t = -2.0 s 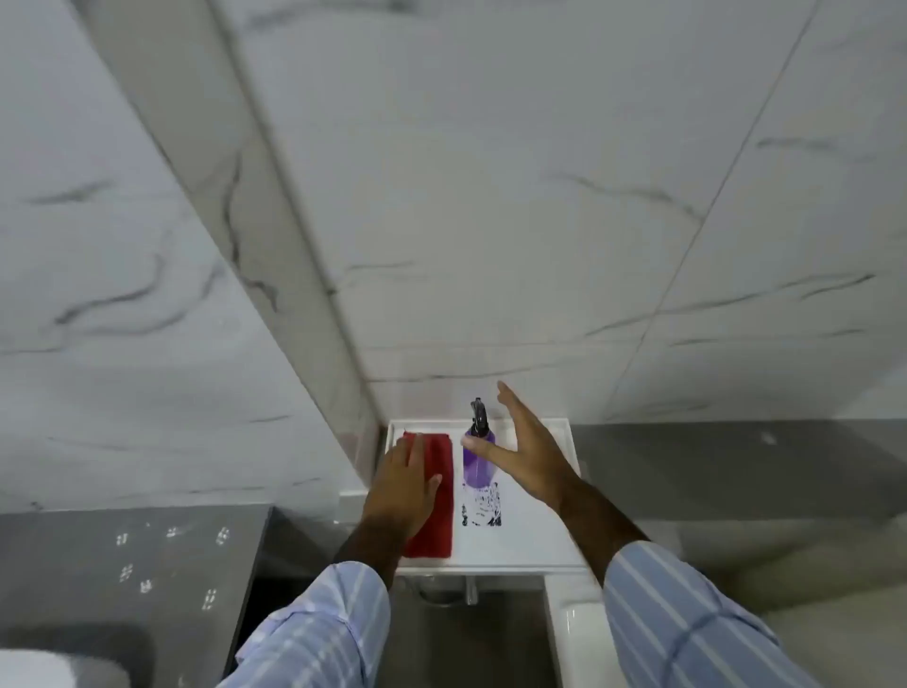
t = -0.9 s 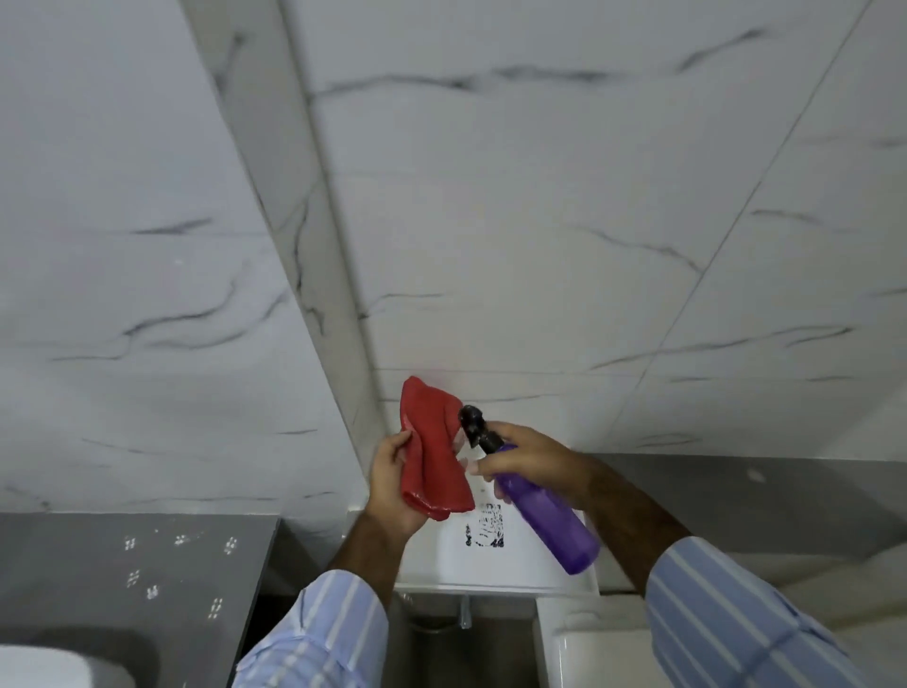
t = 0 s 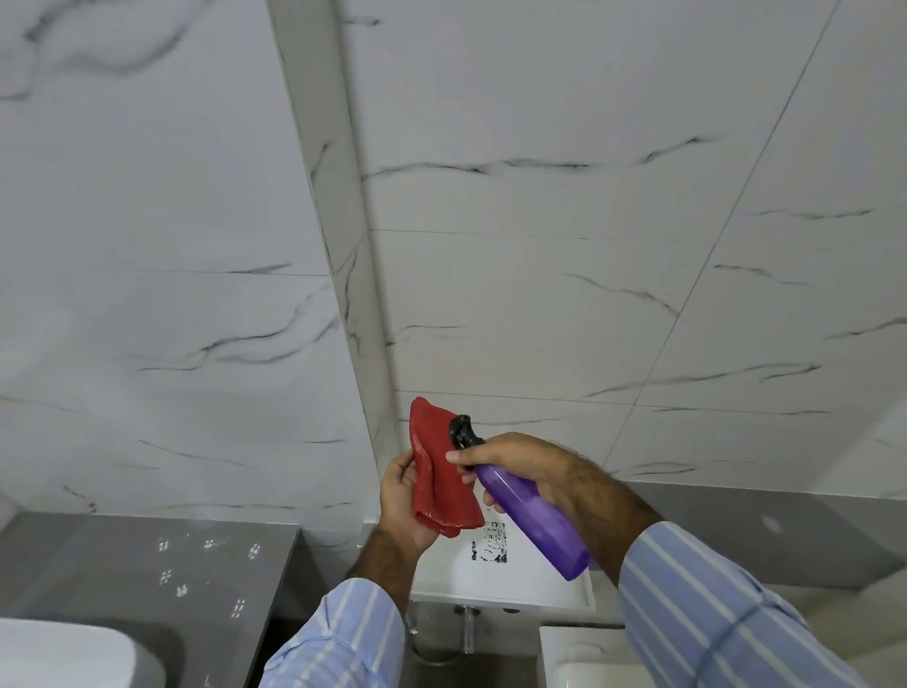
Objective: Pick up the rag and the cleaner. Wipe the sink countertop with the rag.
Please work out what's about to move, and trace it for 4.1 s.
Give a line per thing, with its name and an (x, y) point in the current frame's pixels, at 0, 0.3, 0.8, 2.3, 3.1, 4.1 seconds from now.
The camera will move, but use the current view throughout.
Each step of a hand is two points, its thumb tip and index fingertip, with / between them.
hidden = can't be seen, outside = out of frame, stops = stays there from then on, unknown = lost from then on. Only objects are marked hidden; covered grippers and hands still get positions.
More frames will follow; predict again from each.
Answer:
red rag: (442, 470) (437, 468) (431, 468) (251, 574) (132, 568) (128, 562)
purple spray bottle: (524, 505) (522, 507) (504, 494) (488, 497) (488, 497) hidden
left hand: (417, 453)/(453, 448) (412, 450)/(446, 447) (408, 451)/(442, 444) (241, 544)/(281, 544) (102, 533)/(120, 536) (11, 585)/outside
right hand: (447, 459)/(465, 476) (443, 467)/(461, 482) (450, 437)/(458, 431) (245, 506)/(265, 537) (123, 550)/(121, 554) (136, 572)/(126, 543)

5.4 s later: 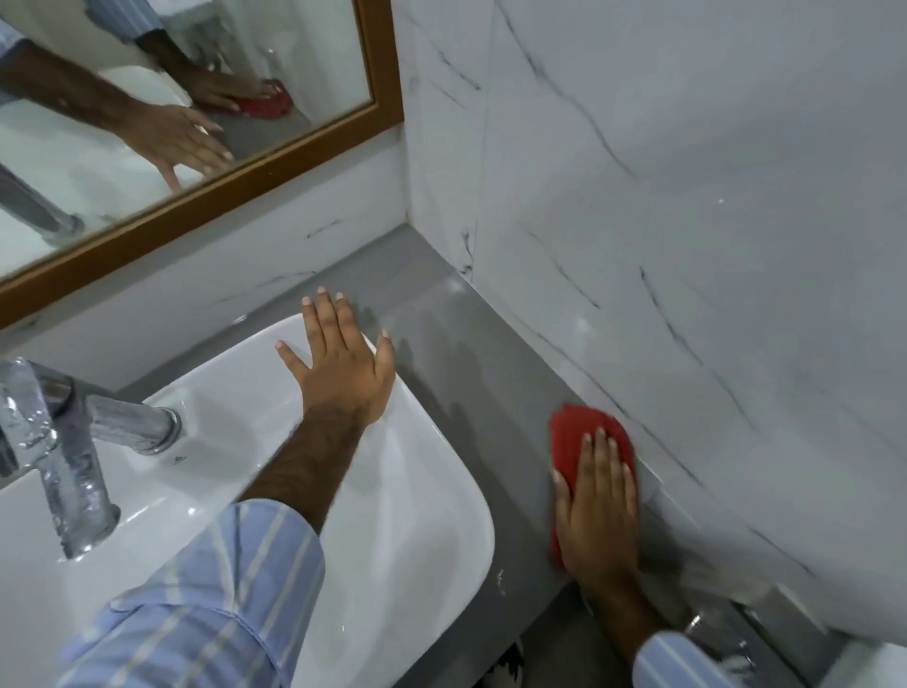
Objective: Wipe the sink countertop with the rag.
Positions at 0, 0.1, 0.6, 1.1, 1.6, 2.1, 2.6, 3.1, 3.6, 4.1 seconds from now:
red rag: (592, 482) (586, 474) (510, 416) (452, 379) (517, 412) (543, 464) (530, 496) (473, 636) outside outside
left hand: (380, 332)/(335, 298) (379, 333)/(335, 298) (382, 330)/(337, 297) (382, 331)/(338, 296) (383, 333)/(336, 299) (413, 390)/(356, 350) outside/(180, 677) outside outside outside
right hand: (557, 477)/(593, 443) (547, 474)/(586, 442) (481, 413)/(511, 382) (426, 393)/(416, 353) (487, 413)/(508, 373) (511, 462)/(536, 417) (491, 507)/(508, 456) (441, 648)/(467, 583) outside/(363, 679) outside

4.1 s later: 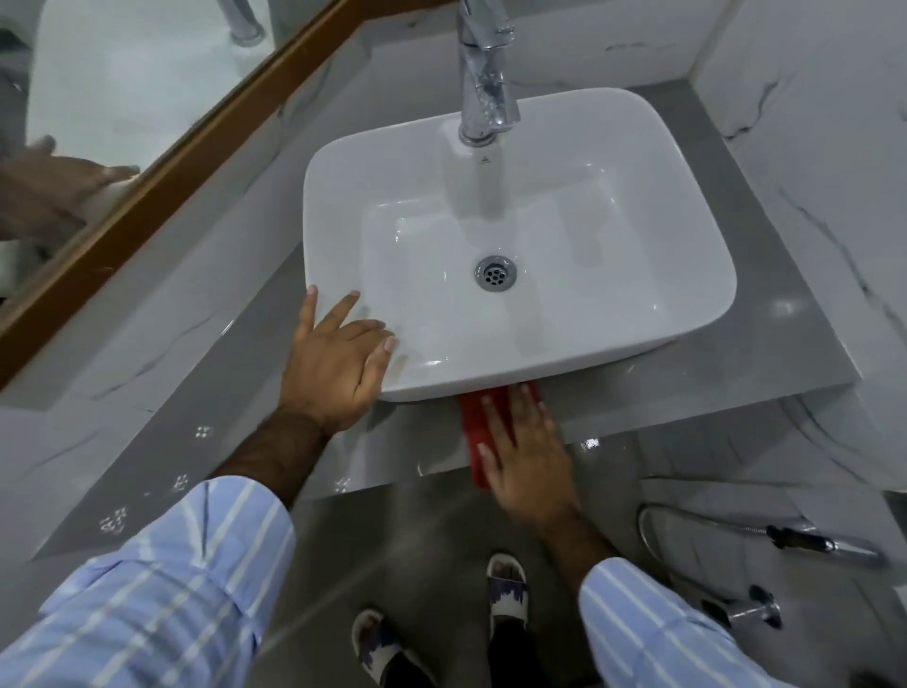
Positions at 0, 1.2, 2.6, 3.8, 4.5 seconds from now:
red rag: (496, 428) (324, 450) (128, 499) (132, 506) (180, 500)
left hand: (382, 335)/(382, 340) outside outside (103, 508)/(92, 479) (133, 484)/(137, 467)
right hand: (483, 445)/(496, 397) (309, 455)/(309, 405) (103, 530)/(122, 473) (145, 542)/(163, 527) (212, 524)/(222, 513)

